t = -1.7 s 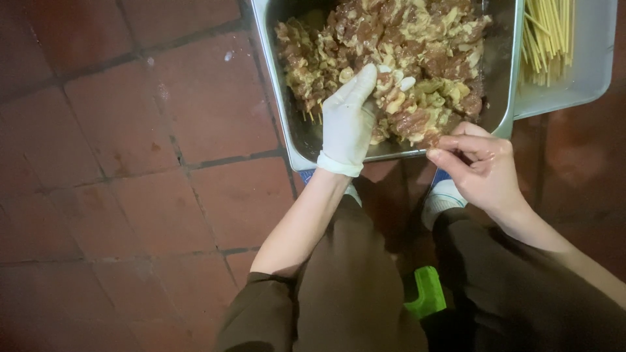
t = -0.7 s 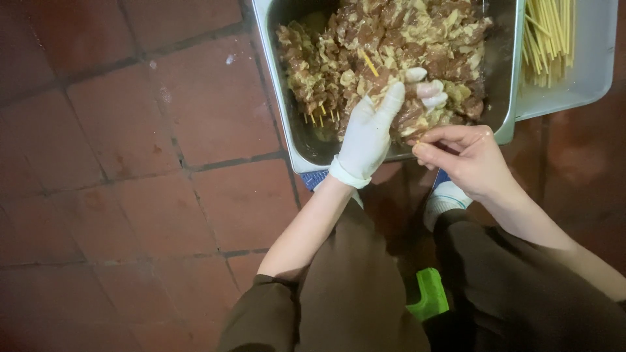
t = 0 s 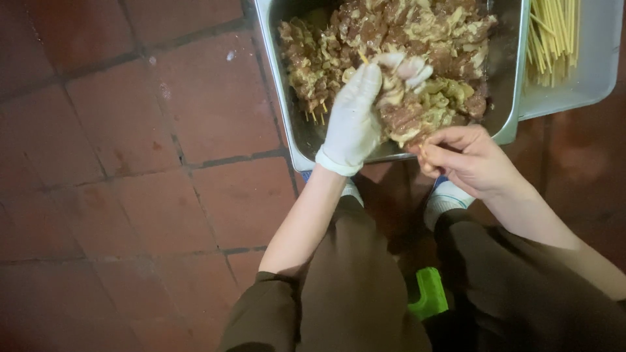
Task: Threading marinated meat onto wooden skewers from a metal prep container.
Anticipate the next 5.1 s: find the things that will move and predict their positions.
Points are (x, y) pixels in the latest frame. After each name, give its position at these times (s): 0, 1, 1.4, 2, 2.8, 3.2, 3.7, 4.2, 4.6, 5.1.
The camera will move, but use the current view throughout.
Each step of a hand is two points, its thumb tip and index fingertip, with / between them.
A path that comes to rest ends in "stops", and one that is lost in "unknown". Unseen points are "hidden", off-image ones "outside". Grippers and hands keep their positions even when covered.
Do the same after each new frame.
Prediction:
wooden skewer loaded with meat: (395, 102) (399, 73) (398, 81) (463, 68) (462, 70) (426, 96) (495, 55) (476, 66) (474, 68) (430, 99)
small marinated meat chunk: hidden hidden hidden hidden (401, 61) (389, 52) hidden hidden hidden hidden
small marinated meat chunk: hidden hidden hidden hidden hidden hidden hidden hidden (397, 66) (388, 49)
left hand: (378, 70)/(397, 69) (423, 104)/(430, 81) (386, 77)/(397, 56) (406, 67)/(405, 32) (392, 57)/(392, 32) (384, 59)/(391, 40) (411, 82)/(406, 78) (375, 65)/(383, 44) (403, 63)/(409, 51) (386, 60)/(386, 34)
right hand: (428, 151)/(422, 151) (424, 134)/(420, 131) (424, 134)/(414, 142) (473, 130)/(465, 119) (485, 128)/(477, 133) (461, 145)/(458, 154) (514, 121)/(506, 131) (502, 128)/(492, 131) (498, 131)/(491, 131) (465, 147)/(458, 151)

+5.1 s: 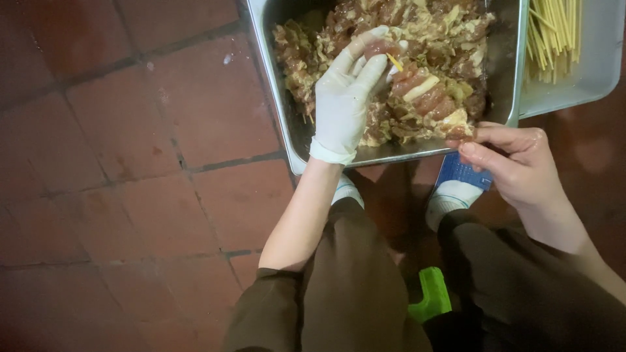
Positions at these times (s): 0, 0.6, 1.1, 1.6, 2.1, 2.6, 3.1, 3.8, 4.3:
wooden skewer loaded with meat: (428, 98) (475, 60) (464, 66) (425, 97) (424, 98) (425, 92) (421, 100) stops
marinated meat strip: hidden hidden (374, 79) (376, 52) (379, 57) (376, 53) (369, 39) (385, 52) (371, 57)
left hand: (382, 60)/(381, 34) (379, 54)/(381, 42) (365, 70)/(371, 57) (378, 65)/(371, 36) (375, 66)/(378, 41) (379, 66)/(373, 45) (370, 60)/(385, 46) (350, 49)/(387, 42) (373, 64)/(378, 46)
right hand: (464, 147)/(457, 150) (502, 125)/(494, 137) (492, 129)/(486, 138) (466, 149)/(460, 151) (463, 151)/(458, 154) (470, 145)/(458, 145) (462, 149)/(455, 145) (460, 150)/(448, 149) (462, 150)/(451, 143)

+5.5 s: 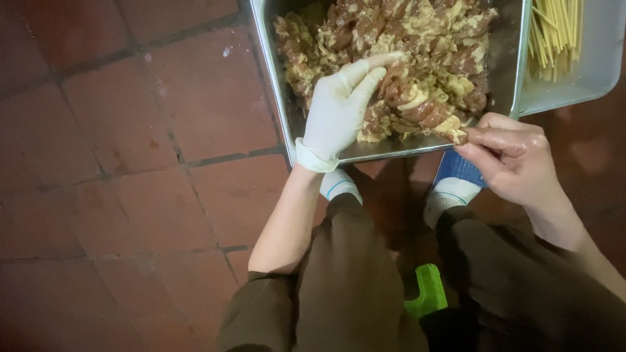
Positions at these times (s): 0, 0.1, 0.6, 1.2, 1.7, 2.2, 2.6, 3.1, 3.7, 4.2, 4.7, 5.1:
wooden skewer loaded with meat: (417, 102) (415, 101) (413, 103) (417, 98) (409, 103) (400, 95) (395, 99) (393, 96) (403, 79) (390, 86) (400, 74) (392, 77)
marinated meat strip: (393, 74) (390, 74) (378, 78) (393, 67) (387, 69) hidden hidden hidden hidden hidden hidden hidden
left hand: (381, 72)/(393, 51) (380, 72)/(396, 52) (367, 72)/(382, 54) (380, 67)/(380, 55) (371, 61)/(389, 50) (374, 48)/(397, 27) (375, 43)/(396, 37) (384, 64)/(396, 50) (423, 99)/(418, 64) (395, 77)/(398, 60) (382, 78)/(381, 53) (412, 97)/(408, 56)
right hand: (462, 148)/(458, 138) (462, 152)/(456, 141) (465, 154)/(456, 142) (460, 150)/(454, 159) (452, 154)/(437, 156) (432, 147)/(419, 152) (431, 149)/(426, 158) (420, 145)/(412, 136) (423, 132)/(424, 130) (417, 141)/(414, 134) (431, 134)/(424, 126) (422, 139)/(419, 129)

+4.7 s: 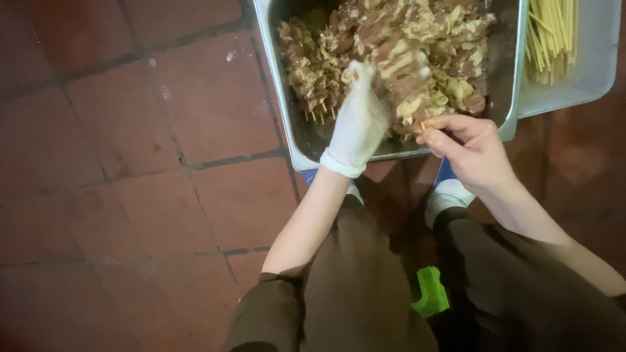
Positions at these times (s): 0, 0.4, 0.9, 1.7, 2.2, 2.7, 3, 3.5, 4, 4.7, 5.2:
wooden skewer loaded with meat: (401, 74) (393, 77) (312, 61) (302, 61) stops
wooden skewer: hidden hidden hidden hidden hidden (551, 35) (594, 20) (433, 88) (427, 92) stops
small reddish meat piece: hidden hidden hidden hidden hidden hidden (400, 50) (410, 70) (409, 72) (407, 73) (427, 91)
left hand: (383, 79)/(382, 55) (413, 97)/(408, 58) (217, 85)/(217, 61) (254, 67)/(255, 44) (362, 55)/(361, 43) (381, 29)/(381, 27) (398, 48)/(404, 29) (410, 81)/(411, 54) (415, 83)/(420, 57) (402, 75)/(407, 53) (416, 95)/(425, 70)
right hand: (432, 134)/(424, 127) (422, 139)/(419, 130) (340, 117)/(339, 112) unknown

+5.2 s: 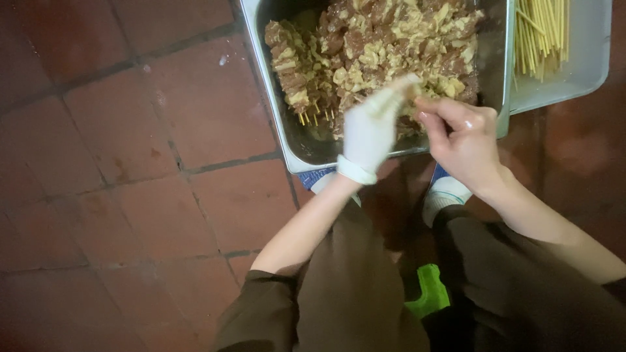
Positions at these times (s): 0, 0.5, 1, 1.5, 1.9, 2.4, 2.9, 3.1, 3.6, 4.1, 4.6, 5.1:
wooden skewer: (415, 98) (424, 95) (433, 92) (413, 89) (413, 87) (414, 92) (412, 97) (412, 98) (403, 103) (396, 107) (400, 99) (413, 106)
small reddish meat piece: (413, 93) (426, 108) (445, 109) (438, 115) (438, 112) (435, 117) (440, 121) (438, 121) (423, 125) (413, 126) (412, 115) (419, 117)
pale fatty meat piece: hidden hidden hidden (378, 54) (380, 59) (388, 55) (379, 62) (381, 64) (375, 68) (369, 78) (398, 85) (417, 94)
left hand: (402, 97)/(410, 72) (413, 90)/(418, 63) (379, 51)/(377, 35) (376, 62)/(392, 31) (373, 57)/(387, 36) (382, 66)/(384, 36) (364, 62)/(379, 39) (371, 65)/(381, 40) (357, 60)/(380, 49) (356, 62)/(374, 66) (377, 67)/(405, 55) (406, 85)/(425, 81)
right hand: (424, 109)/(421, 101) (428, 117)/(426, 113) (452, 113)/(446, 107) (446, 128)/(444, 115) (447, 127)/(446, 114) (441, 126)/(435, 114) (448, 132)/(445, 120) (446, 133)/(444, 120) (430, 137)/(428, 124) (422, 138)/(420, 127) (417, 126)/(418, 115) (423, 129)/(421, 120)

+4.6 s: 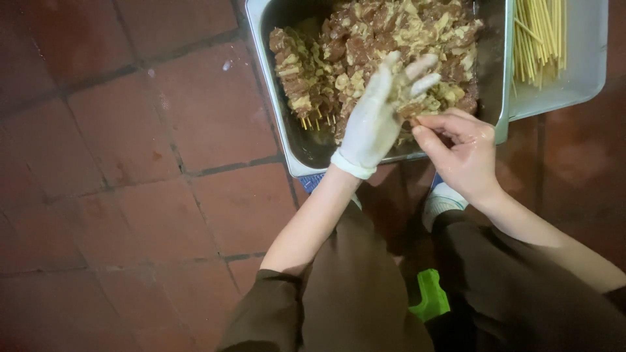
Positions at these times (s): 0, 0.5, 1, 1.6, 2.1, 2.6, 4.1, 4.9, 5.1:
wooden skewer: (401, 104) (414, 110) (418, 94) (409, 94) (410, 96) (408, 106) (410, 107) (402, 115) (409, 108)
small reddish meat piece: (413, 119) (419, 122) (433, 116) (433, 120) (434, 121) (432, 127) (436, 129) (422, 133) (423, 129)
pale fatty meat piece: (399, 90) (418, 98) (426, 102) (425, 110) (425, 111) (423, 115) (427, 117) (415, 122) (416, 120)
dark marinated meat slice: hidden hidden (329, 23) (379, 58) (371, 59) (371, 73) (383, 79) (379, 91) (409, 104)
left hand: (379, 72)/(406, 61) (408, 89)/(426, 86) (348, 30)/(339, 17) (372, 57)/(376, 30) (374, 61)/(372, 44) (357, 62)/(363, 42) (368, 77)/(369, 50) (361, 72)/(384, 66) (392, 82)/(417, 81)
right hand: (418, 130)/(419, 119) (424, 133)/(422, 124) (437, 125)/(437, 116) (438, 133)/(439, 121) (439, 132)/(438, 122) (438, 141)/(438, 128) (441, 142)/(442, 131) (430, 145)/(430, 134) (428, 141)/(428, 130)

